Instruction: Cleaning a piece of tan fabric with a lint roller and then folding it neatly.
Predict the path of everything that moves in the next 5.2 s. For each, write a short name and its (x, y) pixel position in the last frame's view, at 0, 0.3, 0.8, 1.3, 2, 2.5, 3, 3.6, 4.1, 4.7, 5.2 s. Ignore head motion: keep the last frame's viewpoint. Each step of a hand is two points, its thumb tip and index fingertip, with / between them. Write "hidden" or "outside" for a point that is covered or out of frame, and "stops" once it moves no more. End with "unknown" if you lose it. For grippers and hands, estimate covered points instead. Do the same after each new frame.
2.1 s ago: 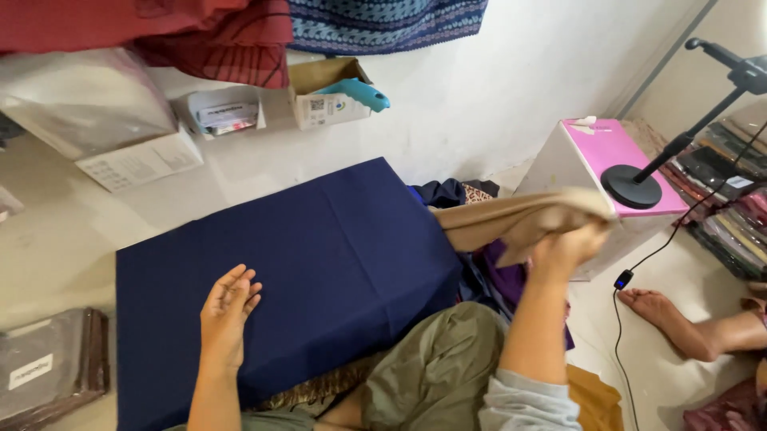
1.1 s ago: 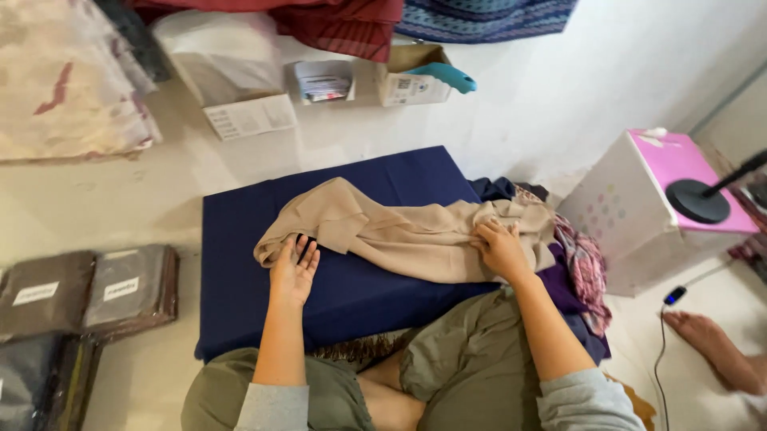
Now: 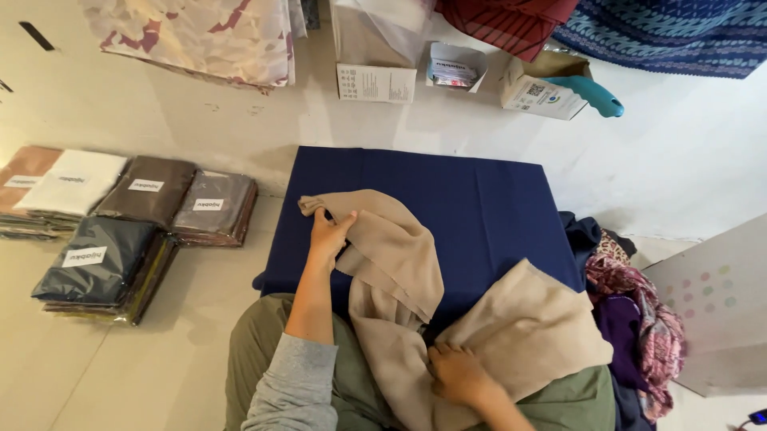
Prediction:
tan fabric: (401, 305) (393, 308) (390, 284) (380, 275) (448, 237) (409, 274) (412, 265) (406, 268) (405, 274) (454, 296) (389, 391)
left hand: (354, 211)/(339, 206) (345, 206)/(335, 202) (339, 202)/(329, 200) (332, 197)/(324, 207) (302, 150)/(309, 147) (306, 192)/(302, 187) (308, 202)/(299, 191) (293, 200)/(292, 190) (297, 199)/(285, 200) (295, 239)/(294, 235) outside
right hand: (435, 384)/(432, 362) (452, 398)/(434, 364) (355, 297)/(370, 254) (371, 251)/(366, 247) (642, 203)/(646, 197) (535, 214)/(545, 211) (539, 225)/(545, 220) (531, 228)/(527, 226) (525, 226)/(525, 226) (710, 251)/(707, 250) outside

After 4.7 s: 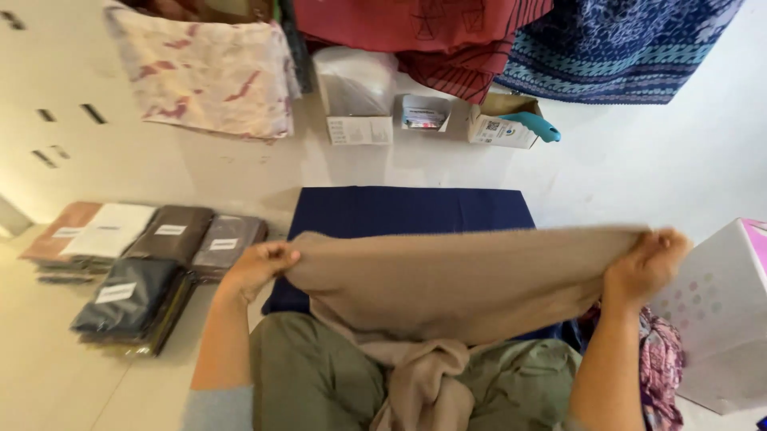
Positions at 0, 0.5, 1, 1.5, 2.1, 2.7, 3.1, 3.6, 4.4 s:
tan fabric: (437, 293) (343, 315) (413, 287) (406, 241) (416, 256) stops
blue lint roller: (530, 122) (530, 122) (530, 122) (530, 122) (530, 122) (530, 122) (530, 122) (466, 193) (335, 220)
left hand: (298, 254)/(298, 251) (13, 97)/(15, 104) (204, 139)/(200, 148) (308, 172)/(301, 172) (297, 194)/(284, 197) (275, 298)/(265, 281) (282, 215)/(275, 211) (248, 231)/(248, 228) (268, 224)/(264, 223)
right hand: (658, 237)/(654, 236) (712, 153)/(716, 118) (700, 174)/(698, 160) (532, 173)/(531, 174) (539, 211)/(550, 203) (563, 303)/(580, 287) (531, 114)/(550, 93) (509, 242)/(518, 222) (350, 248)/(346, 228)

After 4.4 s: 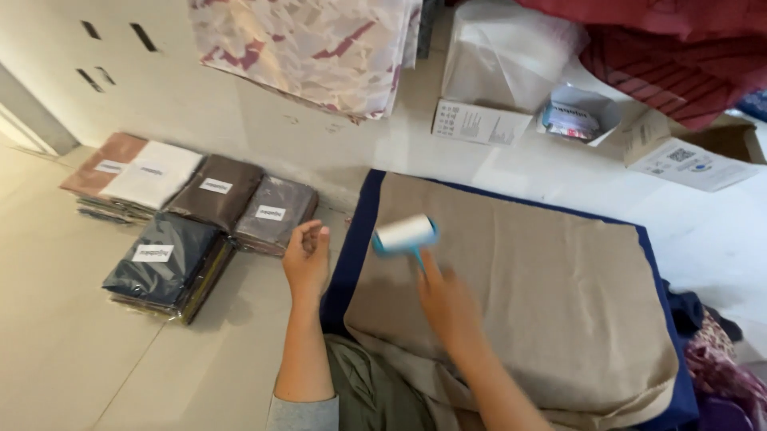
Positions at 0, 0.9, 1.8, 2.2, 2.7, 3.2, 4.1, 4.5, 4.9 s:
blue lint roller: (407, 239) (451, 241) (489, 234) (543, 336) (531, 230) (591, 321) (629, 355) (615, 228) (664, 388)
left hand: (326, 230)/(321, 225) (394, 257)/(390, 236) (405, 265)/(401, 241) (407, 267)/(402, 241) (405, 267)/(400, 243) (407, 268)/(401, 244) (403, 267)/(398, 241) stops
right hand: (421, 281)/(420, 255) (454, 287)/(464, 260) (491, 277)/(503, 249) (551, 392)/(566, 358) (536, 270)/(545, 247) (603, 368)/(614, 342) (648, 410)/(665, 374) (633, 257)/(641, 237) outside/(707, 409)

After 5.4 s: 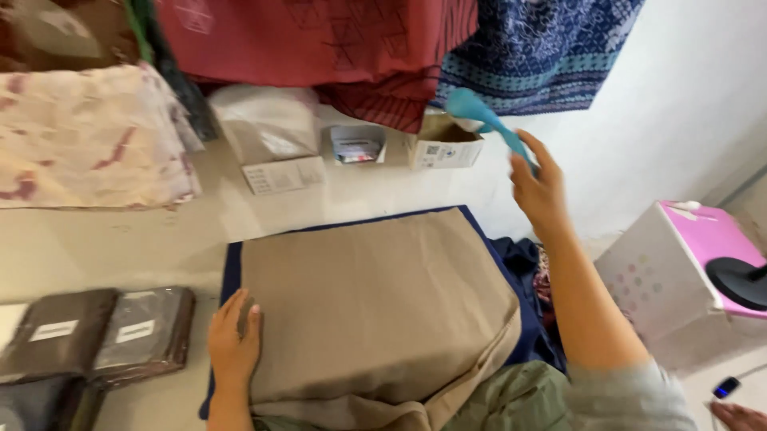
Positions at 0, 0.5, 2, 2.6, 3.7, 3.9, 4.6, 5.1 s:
tan fabric: (372, 311) (372, 311) (386, 336) (364, 272) (376, 276) (379, 282) (389, 311) (394, 308)
blue lint roller: (477, 113) (473, 137) stops
left hand: (256, 311)/(246, 293) (232, 333)/(228, 341) (198, 336)/(210, 340) (223, 214)/(223, 221) (378, 301)/(387, 290) (325, 318)/(330, 316) (235, 381)/(250, 385) (254, 328)/(253, 331)
right hand: (515, 159)/(515, 139) (509, 242)/(515, 236) (536, 281)/(527, 281) (473, 195)/(465, 191) (444, 297)/(431, 287) (481, 306)/(478, 298) (512, 304)/(530, 284) (533, 298)/(541, 287)

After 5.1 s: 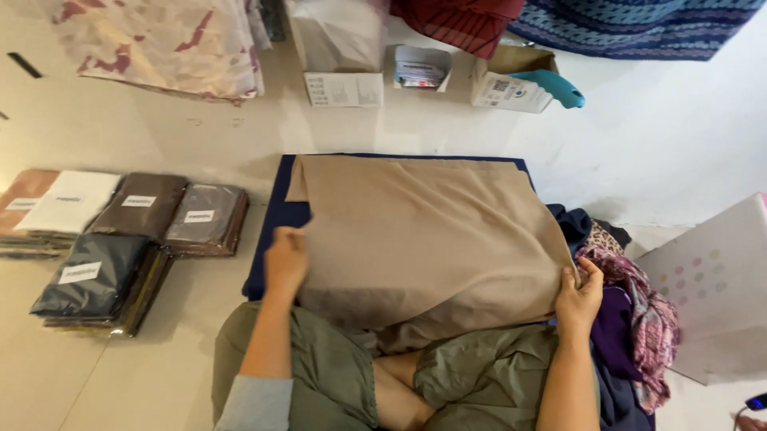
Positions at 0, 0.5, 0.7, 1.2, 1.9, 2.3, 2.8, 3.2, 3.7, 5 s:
tan fabric: (425, 245) (417, 242) (419, 233) (413, 225) (407, 205) (408, 221) stops
blue lint roller: (549, 83) (549, 83) (549, 83) (549, 83) (549, 83) (549, 83) (549, 83) (528, 75) (388, 261) (344, 152)
left hand: (298, 234)/(296, 238) (284, 245)/(277, 234) (312, 195)/(304, 191) (304, 163)/(299, 169) (348, 158)/(344, 146) (326, 172)/(319, 156) (304, 216)/(296, 202) (268, 208)/(265, 195) (244, 204)/(249, 197) (329, 215)/(319, 202)
right hand: (570, 267)/(582, 259) (554, 260)/(570, 247) (531, 209)/(535, 201) (518, 172)/(519, 169) (462, 166)/(466, 156) (509, 167)/(533, 171) (535, 232)/(548, 217) (537, 84)/(544, 62) (436, 291)/(430, 264) (354, 180)/(356, 162)

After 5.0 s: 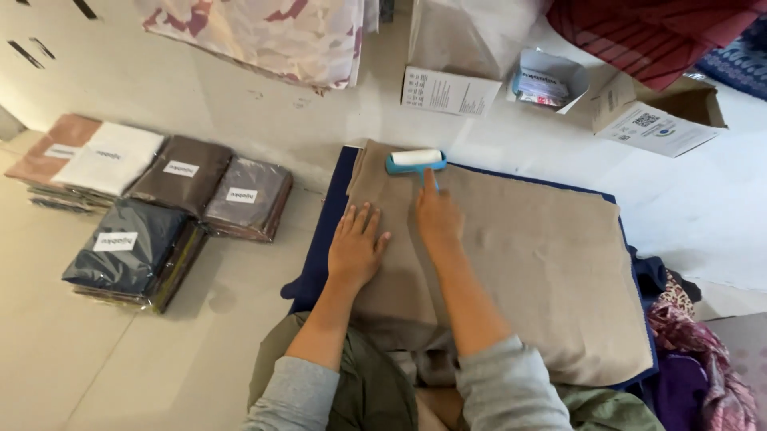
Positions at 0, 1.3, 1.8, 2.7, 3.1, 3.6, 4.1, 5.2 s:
blue lint roller: (417, 164) (494, 263) (530, 226) (590, 271) (573, 210) (626, 329) (601, 204) (673, 128)
left hand: (389, 234)/(377, 215) (382, 234)/(374, 211) (383, 236)/(374, 216) (381, 239)/(373, 218) (379, 239)/(371, 217) (377, 238)/(368, 214) (376, 241)/(367, 216) (327, 276)/(304, 294)
right hand: (423, 198)/(428, 177) (499, 318)/(511, 288) (531, 266)/(542, 244) (599, 314)/(609, 292) (581, 242)/(589, 223) (629, 386)/(645, 354) (628, 223)/(633, 205) (649, 343)/(647, 346)

